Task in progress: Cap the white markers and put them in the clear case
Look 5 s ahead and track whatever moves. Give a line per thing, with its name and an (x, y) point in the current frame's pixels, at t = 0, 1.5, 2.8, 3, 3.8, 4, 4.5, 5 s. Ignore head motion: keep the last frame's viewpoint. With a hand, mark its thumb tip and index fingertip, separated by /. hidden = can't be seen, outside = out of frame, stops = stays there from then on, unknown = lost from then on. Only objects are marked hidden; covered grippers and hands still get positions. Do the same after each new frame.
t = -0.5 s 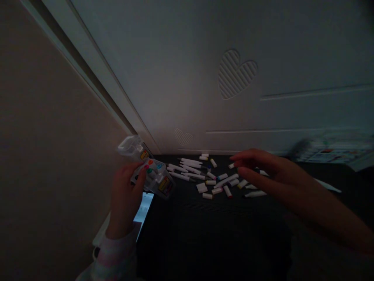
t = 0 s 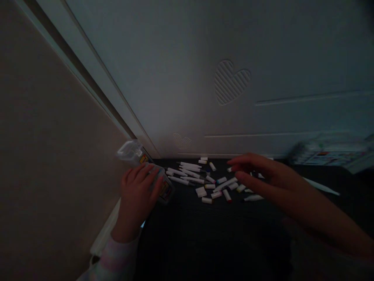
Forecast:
white dual-tip marker: (191, 168) hidden hidden hidden hidden hidden (194, 168) (193, 160)
left hand: (161, 179)/(160, 171) (203, 184)/(203, 174) (190, 164)/(193, 163) (192, 165)/(193, 165) (193, 166)/(195, 166) (193, 168)/(197, 169) (194, 167)/(198, 168) (195, 162)/(199, 160)
right hand: (233, 173)/(226, 167) (259, 163)/(250, 153) (250, 155)/(245, 150) stops

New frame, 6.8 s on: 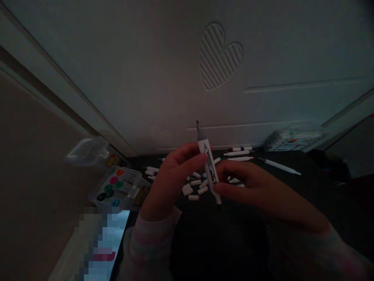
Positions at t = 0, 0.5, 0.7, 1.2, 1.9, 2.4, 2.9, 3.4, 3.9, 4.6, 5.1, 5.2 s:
white dual-tip marker: (208, 162) (221, 160) (265, 142) (324, 124) (331, 121) (329, 121) (329, 121) (327, 121) (320, 124) (305, 131) (288, 137) (287, 138)
white marker cap with green end: (227, 178) (227, 178) (227, 178) (227, 178) hidden hidden hidden hidden hidden (229, 166) (216, 164) (216, 165)
left hand: (206, 155)/(210, 149) (210, 158)/(214, 148) (193, 149)/(196, 142) (202, 150)/(204, 148) (227, 180)/(228, 179) (220, 173)/(221, 172) (233, 181)/(228, 179) (236, 180)/(228, 180) (229, 168)/(231, 166) (223, 176)/(223, 164) (215, 172)/(217, 161) (215, 173)/(219, 162)
right hand: (211, 189)/(208, 188) (217, 173)/(218, 177) (243, 151)/(243, 154) (297, 132)/(303, 131) (301, 127)/(308, 128) (301, 127)/(307, 129) (301, 126)/(309, 129) (303, 127)/(309, 129) (297, 128)/(304, 129) (310, 121)/(306, 137) (293, 127)/(291, 141) (291, 127)/(288, 139)

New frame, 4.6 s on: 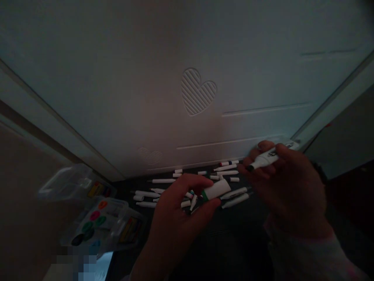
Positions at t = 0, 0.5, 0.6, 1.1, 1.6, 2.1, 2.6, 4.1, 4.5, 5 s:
white dual-tip marker: (273, 155) (262, 160) (261, 161) (259, 162) (256, 164) (257, 164) (265, 165) (269, 167) stops
white marker cap with green end: (217, 190) (204, 190) (204, 190) (209, 198) (206, 200) (208, 194) (210, 207) (208, 202) stops
left hand: (212, 200)/(211, 188) (204, 198)/(204, 188) (204, 198)/(206, 188) (212, 199)/(208, 195) (210, 202)/(204, 199) (207, 203)/(203, 195) (210, 208)/(203, 202) (211, 203)/(205, 198) (214, 205)/(205, 198) (214, 205)/(205, 198)
right hand: (275, 146)/(276, 160) (263, 152)/(265, 164) (262, 152)/(262, 162) (258, 152)/(255, 160) (257, 154)/(256, 164) (258, 154)/(256, 161) (265, 156)/(260, 162) (270, 157)/(263, 163) (270, 158)/(263, 164) (272, 159)/(266, 166)

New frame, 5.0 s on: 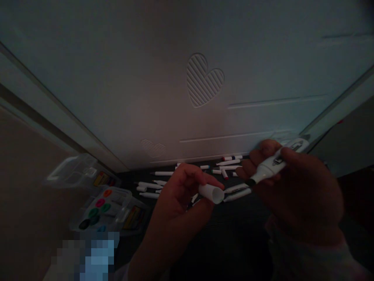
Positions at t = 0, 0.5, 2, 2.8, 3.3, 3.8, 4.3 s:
white dual-tip marker: (279, 160) (282, 165) (285, 171) (283, 171) (279, 171) (276, 185) (271, 179)
white marker cap with green end: (211, 193) (211, 190) (210, 188) (210, 187) (210, 186) (205, 181) (210, 185)
left hand: (217, 196)/(209, 189) (214, 193)/(210, 185) (210, 194)/(207, 186) (210, 194)/(207, 186) (209, 193)/(207, 184) (204, 190)/(204, 177) (204, 194)/(206, 183)
right hand: (282, 151)/(274, 158) (288, 155)/(277, 162) (296, 165)/(281, 167) (282, 167)/(270, 169) (269, 169)/(260, 168) (244, 194)/(241, 179) (256, 180)/(241, 176)

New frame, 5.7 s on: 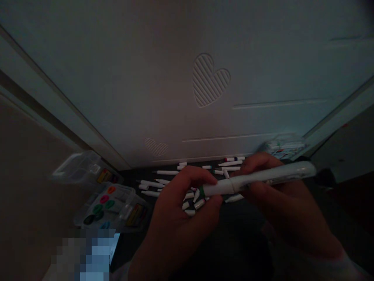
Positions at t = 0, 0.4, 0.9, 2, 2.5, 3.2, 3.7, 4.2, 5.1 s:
white dual-tip marker: (272, 176) (265, 166) (265, 167) (264, 168) (263, 168) (263, 169) (263, 169) (267, 172) (269, 211)
white marker cap with green end: (216, 188) (212, 186) (211, 186) (211, 187) (211, 187) (211, 187) (211, 187) (216, 190) (219, 239)
left hand: (213, 195)/(214, 185) (212, 191)/(211, 183) (211, 192)/(210, 183) (209, 194)/(211, 183) (209, 194)/(212, 185) (209, 195)/(211, 186) (210, 195)/(212, 185) (215, 198)/(213, 185) (234, 236)/(228, 218)
right hand: (247, 186)/(245, 175) (255, 179)/(241, 161) (252, 179)/(240, 167) (251, 183)/(243, 168) (252, 182)/(241, 167) (252, 180)/(242, 168) (252, 181)/(243, 168) (269, 168)/(244, 167) (263, 199)/(249, 211)

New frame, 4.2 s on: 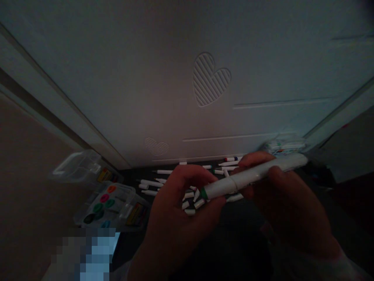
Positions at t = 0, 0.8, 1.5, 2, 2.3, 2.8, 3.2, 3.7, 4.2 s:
white dual-tip marker: (268, 171) (270, 210) (264, 215) (258, 203) (249, 196) (220, 223) (218, 219) (224, 216) (223, 217)
white marker cap with green end: (217, 189) (220, 238) (216, 240) (228, 216) (223, 211) (201, 233) (199, 229) (208, 224) (207, 225)
left hand: (215, 197)/(213, 184) (235, 235)/(228, 217) unknown
right hand: (270, 168)/(245, 166) (264, 198)/(250, 211) (255, 197)/(257, 221) (239, 184)/(243, 205) (227, 178)/(232, 197) (213, 210)/(216, 223) (214, 207)/(219, 222) (220, 204)/(222, 215) (221, 204)/(223, 215)

